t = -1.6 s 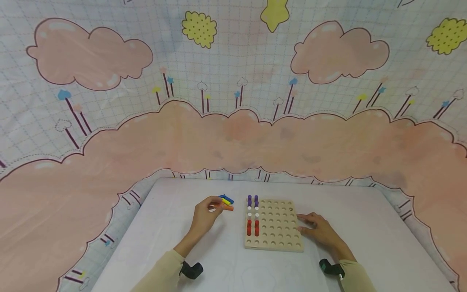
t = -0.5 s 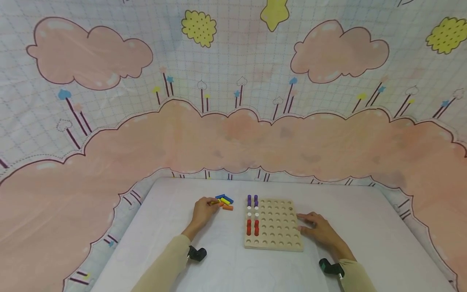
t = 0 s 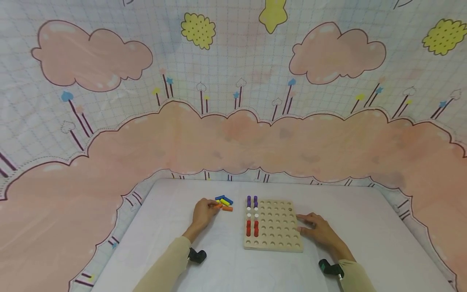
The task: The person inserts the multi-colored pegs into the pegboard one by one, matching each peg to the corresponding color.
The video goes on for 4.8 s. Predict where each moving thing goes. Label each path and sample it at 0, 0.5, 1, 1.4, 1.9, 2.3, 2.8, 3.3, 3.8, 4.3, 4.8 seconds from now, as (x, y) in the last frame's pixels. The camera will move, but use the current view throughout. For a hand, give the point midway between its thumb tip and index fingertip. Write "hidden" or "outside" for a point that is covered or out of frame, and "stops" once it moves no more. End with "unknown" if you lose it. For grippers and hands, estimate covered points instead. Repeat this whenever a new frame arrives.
orange peg: (218, 206) (215, 207) (217, 207) (222, 206) (229, 210) (236, 217) (245, 226) (252, 234) (254, 237) stops
left hand: (214, 206) (212, 206) (213, 208) (219, 208) (227, 212) (233, 219) (241, 227) (249, 236) (251, 238) stops

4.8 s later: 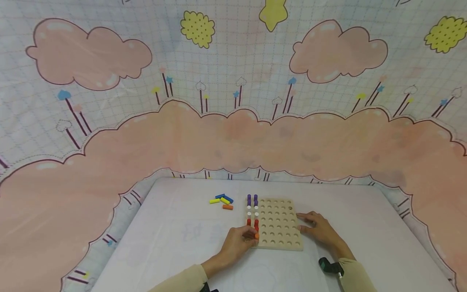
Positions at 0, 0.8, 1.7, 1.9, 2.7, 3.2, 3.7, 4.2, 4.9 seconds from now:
left hand: (254, 239) (244, 231) (218, 203) (216, 201) (210, 200) stops

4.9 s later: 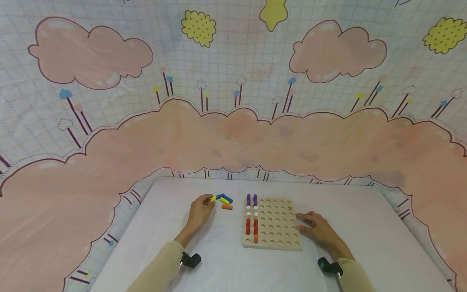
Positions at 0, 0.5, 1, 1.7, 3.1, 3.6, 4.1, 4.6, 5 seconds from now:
yellow peg: (213, 199) (215, 201) (218, 205) (231, 216) (248, 233) (248, 235) (248, 232) (249, 229) (244, 221)
left hand: (209, 199) (212, 201) (214, 206) (227, 217) (244, 236) (244, 236) (245, 233) (246, 230) (239, 222)

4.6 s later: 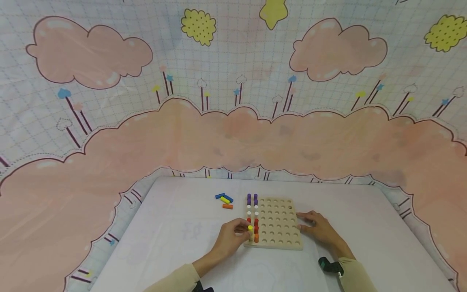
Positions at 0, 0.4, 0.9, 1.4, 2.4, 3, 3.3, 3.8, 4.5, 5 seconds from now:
yellow peg: (250, 228) (245, 220) (224, 208) (215, 207) hidden hidden (216, 209) stops
orange peg: (228, 206) (228, 206) (228, 206) (228, 206) (228, 207) (223, 203) (221, 203) (224, 206) (236, 219) (243, 228)
left hand: (247, 229) (240, 222) (221, 209) (214, 206) (223, 207) (221, 202) (220, 202) (221, 208) (233, 222) (240, 230)

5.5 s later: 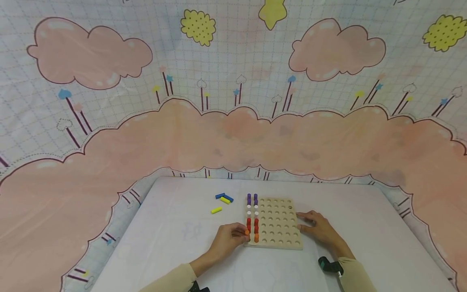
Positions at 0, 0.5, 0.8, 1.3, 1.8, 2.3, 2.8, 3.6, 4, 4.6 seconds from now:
yellow peg: (216, 210) (216, 210) (216, 210) (216, 210) (216, 210) (216, 210) (216, 209) (214, 200) (223, 195) (237, 185)
left hand: (244, 235) (244, 237) (241, 233) (226, 212) (215, 204) (213, 207) (214, 210) (210, 201) (220, 197) (234, 187)

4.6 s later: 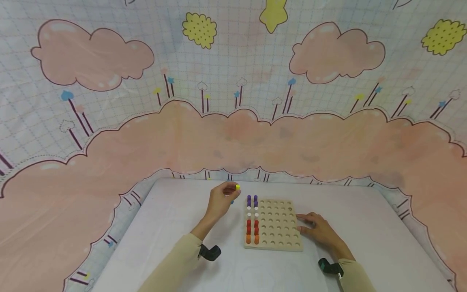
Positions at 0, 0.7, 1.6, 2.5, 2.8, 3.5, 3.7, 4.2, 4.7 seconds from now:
yellow peg: (238, 187) (255, 186) (267, 193) (269, 196) stops
left hand: (234, 188) (252, 188) (263, 194) (266, 197) (265, 199) (258, 189) (253, 185) (239, 181) (226, 189)

